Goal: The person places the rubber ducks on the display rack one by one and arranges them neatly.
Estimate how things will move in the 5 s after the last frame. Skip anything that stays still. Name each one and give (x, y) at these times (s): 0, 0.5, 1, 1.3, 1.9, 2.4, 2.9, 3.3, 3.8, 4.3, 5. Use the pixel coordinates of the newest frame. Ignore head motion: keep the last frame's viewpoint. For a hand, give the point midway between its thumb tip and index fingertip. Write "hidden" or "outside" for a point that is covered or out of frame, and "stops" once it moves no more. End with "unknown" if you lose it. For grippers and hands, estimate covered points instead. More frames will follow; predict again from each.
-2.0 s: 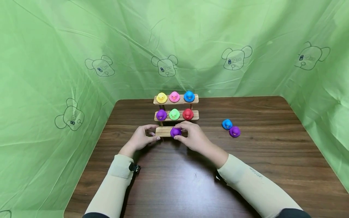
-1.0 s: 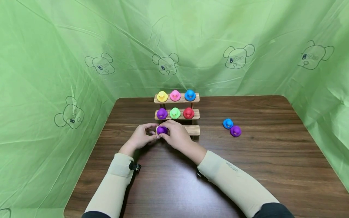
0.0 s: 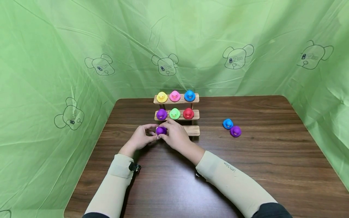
right hand: (157, 133) (158, 133) (163, 132) (169, 133) (192, 129) (212, 127) (234, 127) (238, 132) (238, 133) (237, 132) (238, 130)

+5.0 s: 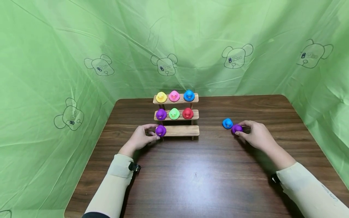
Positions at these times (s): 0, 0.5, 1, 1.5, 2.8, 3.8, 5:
purple rubber duck: (237, 130) (233, 128) (217, 127) (198, 129) (175, 130) stops
right hand: (238, 130) (233, 128) (217, 128) (197, 130) (172, 130) (172, 131) (194, 128)

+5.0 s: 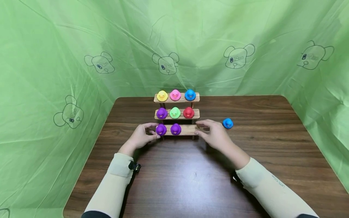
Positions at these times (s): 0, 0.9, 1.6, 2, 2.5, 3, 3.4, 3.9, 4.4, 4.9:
blue rubber duck: (228, 124) (228, 123) (227, 123) (227, 124) (228, 123) (221, 122) (211, 125) (201, 127) (194, 129) (190, 130)
right hand: (195, 128) (226, 122) (227, 123) (227, 123) (228, 122) (221, 123) (211, 125) (199, 127) (192, 129) (188, 130)

